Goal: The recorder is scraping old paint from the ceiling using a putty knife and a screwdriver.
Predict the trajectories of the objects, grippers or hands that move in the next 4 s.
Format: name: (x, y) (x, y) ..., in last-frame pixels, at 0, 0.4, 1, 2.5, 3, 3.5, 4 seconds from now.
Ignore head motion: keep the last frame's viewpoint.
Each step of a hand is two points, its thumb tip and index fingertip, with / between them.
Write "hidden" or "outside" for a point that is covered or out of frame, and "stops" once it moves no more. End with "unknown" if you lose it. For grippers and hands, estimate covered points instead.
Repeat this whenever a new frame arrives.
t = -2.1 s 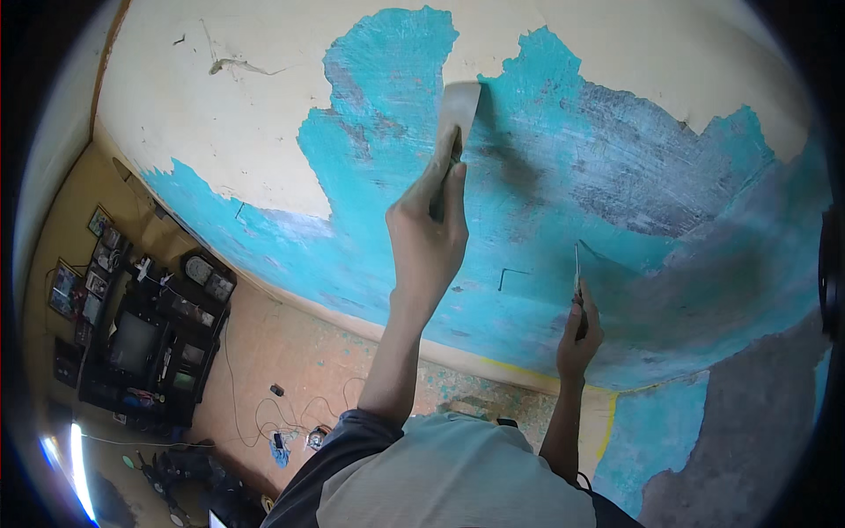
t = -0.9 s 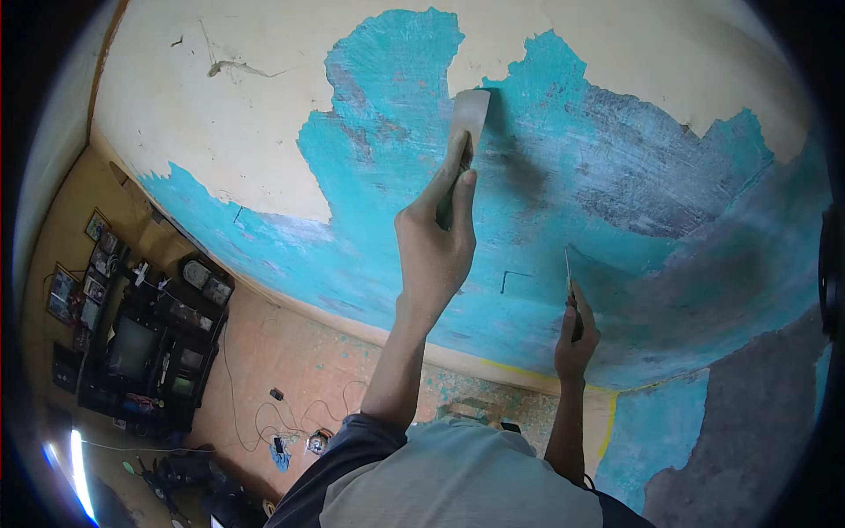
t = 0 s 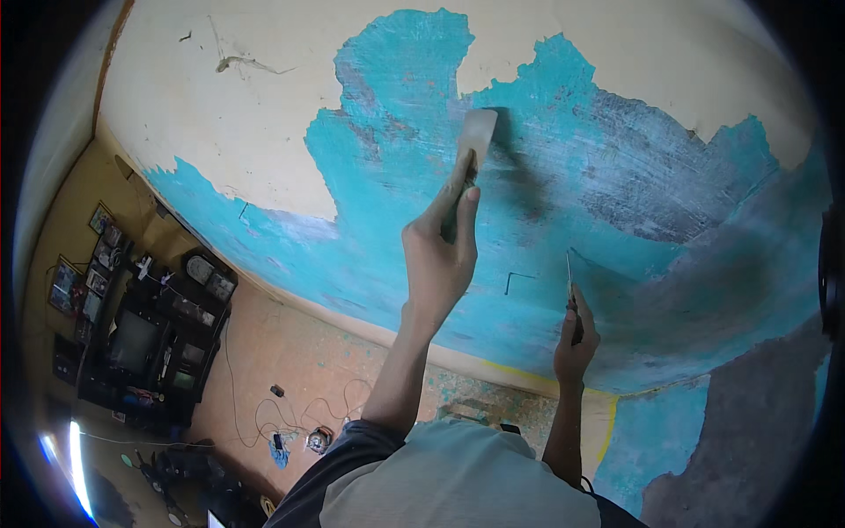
putty knife with green handle: (467, 166) (457, 147) (462, 160) (477, 160) (488, 127) (495, 126) (502, 141)
left hand: (469, 184)/(461, 147) (462, 172)/(453, 137) (470, 177)/(459, 142) (480, 182)/(472, 144) (490, 158)/(483, 119) (500, 158)/(491, 115) (506, 175)/(498, 137)

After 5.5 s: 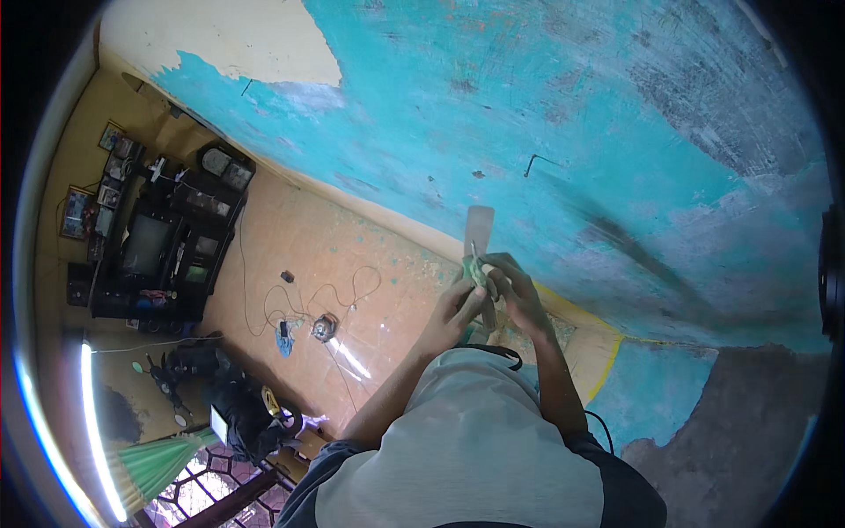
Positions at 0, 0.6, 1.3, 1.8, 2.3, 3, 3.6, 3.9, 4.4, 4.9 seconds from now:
putty knife with green handle: (475, 257) (506, 195) outside outside (487, 3) outside outside outside (498, 12) outside
thin screwdriver: (479, 275) (436, 236) (436, 89) (434, 85) stops
left hand: (480, 289)/(489, 296) (434, 240)/(451, 250) (440, 108)/(431, 75) (440, 107)/(431, 74) (434, 107)/(428, 74) stops
right hand: (494, 273)/(483, 256) (515, 207)/(499, 207) (502, 31)/outside (498, 32)/outside (485, 30)/outside (477, 22)/outside (483, 16)/outside (479, 12)/outside (495, 37)/outside (487, 2)/outside

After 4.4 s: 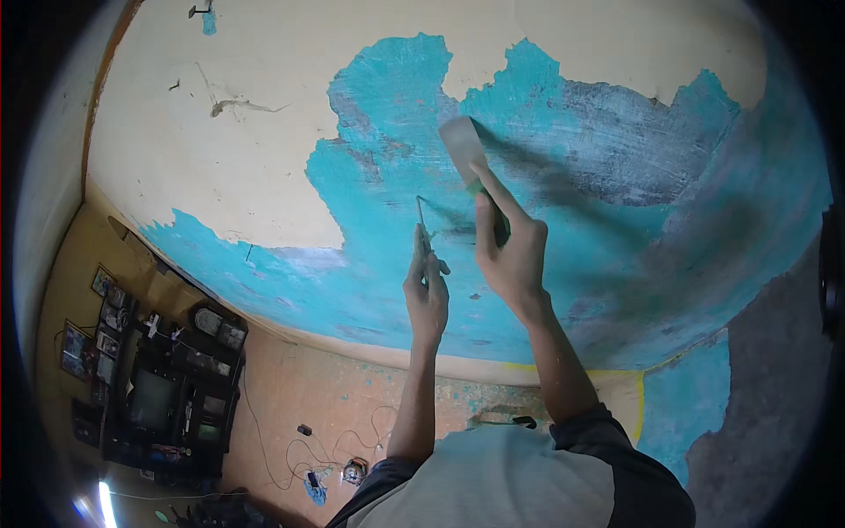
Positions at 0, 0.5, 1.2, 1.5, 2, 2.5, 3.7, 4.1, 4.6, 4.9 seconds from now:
putty knife with green handle: (475, 177) (457, 143) (455, 139) (470, 170) (443, 124) (466, 164) (456, 146) (450, 143) (464, 165) (465, 165)
right hand: (478, 198)/(477, 162) (468, 173)/(465, 134) (463, 162)/(457, 127) (471, 181)/(466, 145) (455, 151)/(447, 118) (469, 179)/(460, 146) (464, 165)/(458, 130) (459, 171)/(453, 131) (466, 183)/(461, 146) (468, 184)/(463, 149)

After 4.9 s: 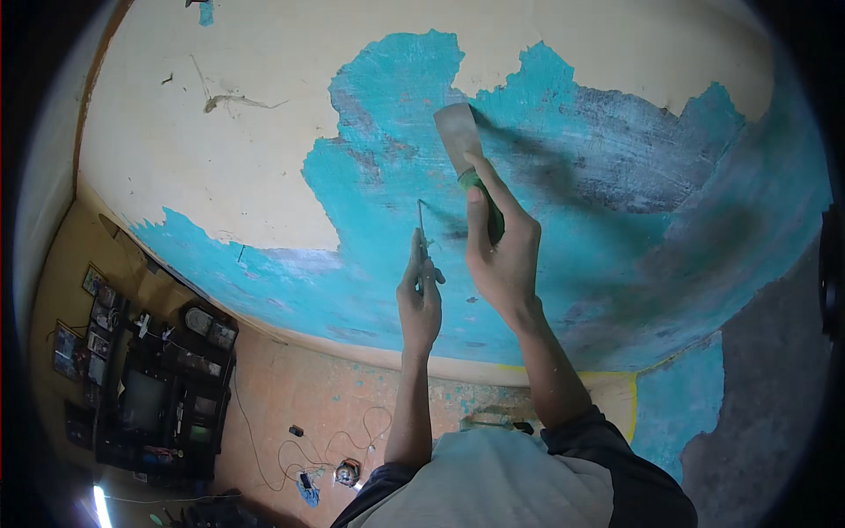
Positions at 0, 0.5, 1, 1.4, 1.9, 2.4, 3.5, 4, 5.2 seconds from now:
putty knife with green handle: (470, 169) (461, 154) (466, 173) (459, 151) (479, 149) (478, 157) (453, 125) (471, 155) (476, 153)
thin screwdriver: (422, 242) (423, 242) (422, 243) (423, 242) (422, 240) (418, 258) (414, 275) (403, 294) (425, 307)
left hand: (428, 263)/(416, 236) (428, 263)/(415, 234) (430, 262)/(416, 235) (430, 261)/(416, 235) (431, 259)/(417, 234) (423, 276)/(410, 248) (420, 299)/(405, 270) (417, 316)/(397, 288) (438, 326)/(417, 298)
right hand: (472, 190)/(468, 152) (470, 177)/(463, 143) (471, 189)/(467, 151) (469, 176)/(464, 138) (489, 176)/(481, 138) (489, 183)/(486, 143) (468, 150)/(461, 113) (483, 171)/(475, 136) (486, 177)/(482, 144)

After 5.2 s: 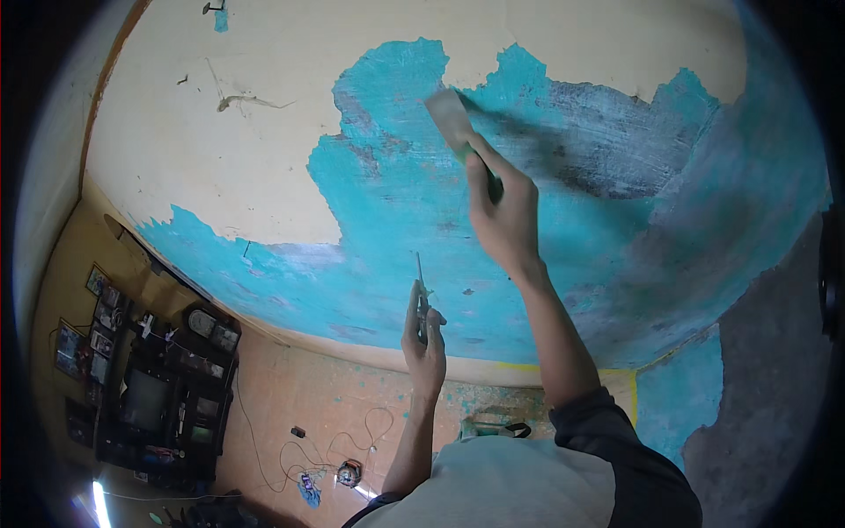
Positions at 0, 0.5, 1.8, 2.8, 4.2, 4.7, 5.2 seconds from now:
putty knife with green handle: (463, 144) (446, 126) (457, 138) (463, 144) (508, 154) (496, 96) (555, 108)
right hand: (472, 165)/(469, 136) (458, 144)/(453, 119) (469, 160)/(463, 134) (470, 162)/(463, 133) (519, 167)/(514, 135) (515, 106)/(506, 86) (558, 130)/(562, 94)

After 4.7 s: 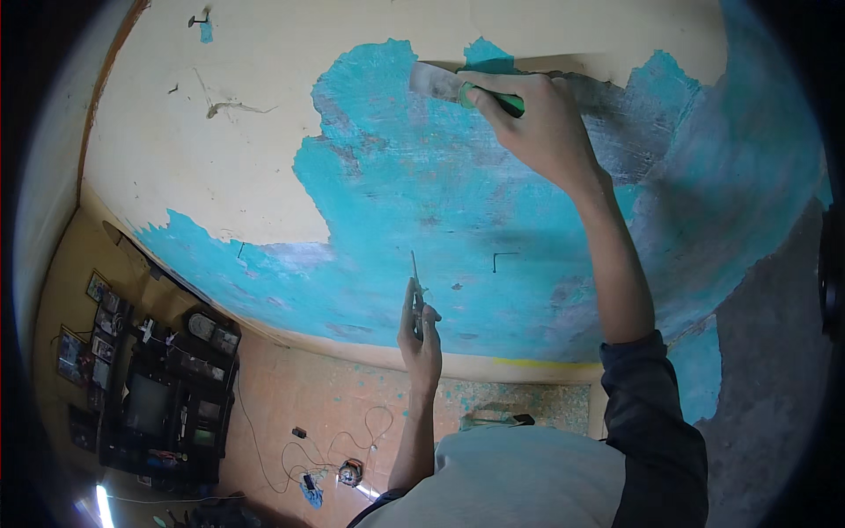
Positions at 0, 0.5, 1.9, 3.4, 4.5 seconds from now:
putty knife with green handle: (466, 91) (525, 99) (503, 115) (504, 138) (437, 116)
thin screwdriver: (416, 289) (411, 291) (401, 215) (410, 203) (406, 202)
left hand: (427, 306)/(410, 282) (420, 308)/(404, 285) (408, 236)/(395, 209) (415, 226)/(403, 195) (409, 221)/(399, 189)
right hand: (484, 99)/(476, 80) (530, 121)/(531, 84) (518, 130)/(521, 91) (508, 151)/(501, 126) (454, 134)/(445, 105)

